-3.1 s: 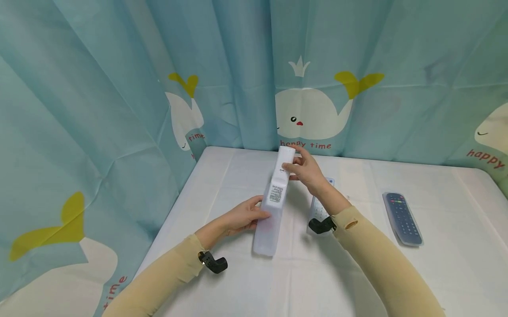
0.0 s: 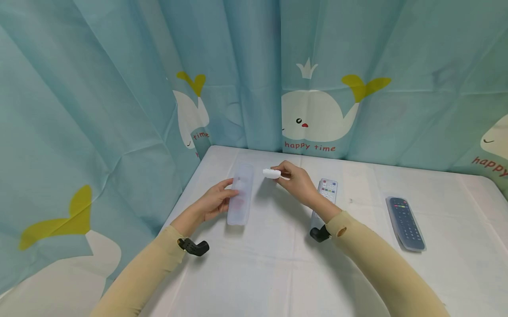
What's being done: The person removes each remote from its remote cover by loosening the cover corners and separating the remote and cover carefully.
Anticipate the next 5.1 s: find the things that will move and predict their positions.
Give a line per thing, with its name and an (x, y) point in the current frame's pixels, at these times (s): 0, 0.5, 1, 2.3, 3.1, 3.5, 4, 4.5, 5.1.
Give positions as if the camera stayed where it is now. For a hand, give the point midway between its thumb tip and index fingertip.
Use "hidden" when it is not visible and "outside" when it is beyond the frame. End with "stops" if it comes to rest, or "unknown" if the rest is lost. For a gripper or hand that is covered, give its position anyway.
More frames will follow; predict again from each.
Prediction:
white remote control: (272, 173) (264, 186) (266, 196) stops
left hand: (238, 186) (234, 184) (232, 185) (238, 180) (239, 179) (239, 180) (236, 181) (234, 180) (251, 171)
right hand: (274, 177) (269, 190) (269, 201) (270, 204) (293, 201) (304, 207) (311, 213) (318, 213) (323, 209)

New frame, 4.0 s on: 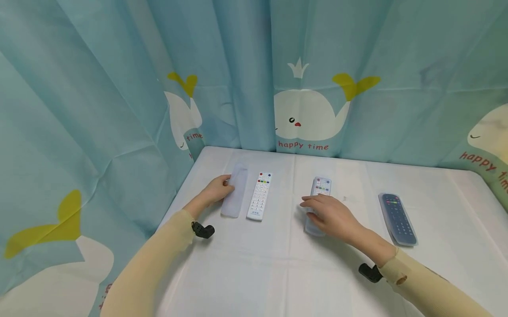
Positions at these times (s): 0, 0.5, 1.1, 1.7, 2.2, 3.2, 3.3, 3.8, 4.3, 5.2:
left hand: (231, 181) (228, 181) (245, 171) (290, 186) (307, 195) (313, 200) (314, 200) (314, 201) (314, 201) (310, 189)
right hand: (305, 211) (313, 211) (317, 207) (330, 195) (333, 198) (328, 201) (328, 202) (328, 202) (327, 202) (324, 188)

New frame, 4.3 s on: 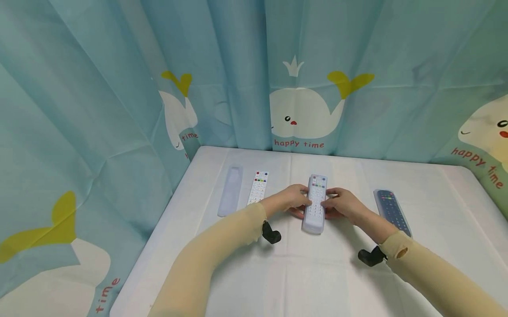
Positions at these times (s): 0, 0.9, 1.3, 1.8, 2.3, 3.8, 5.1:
white remote in translucent cover: (315, 204) (312, 193) (309, 190) (310, 183) (313, 179) (313, 184) (312, 215)
left hand: (311, 198) (306, 187) (304, 185) (305, 181) (307, 177) (304, 182) (304, 205)
right hand: (324, 199) (320, 186) (318, 183) (318, 180) (319, 178) (319, 186) (317, 210)

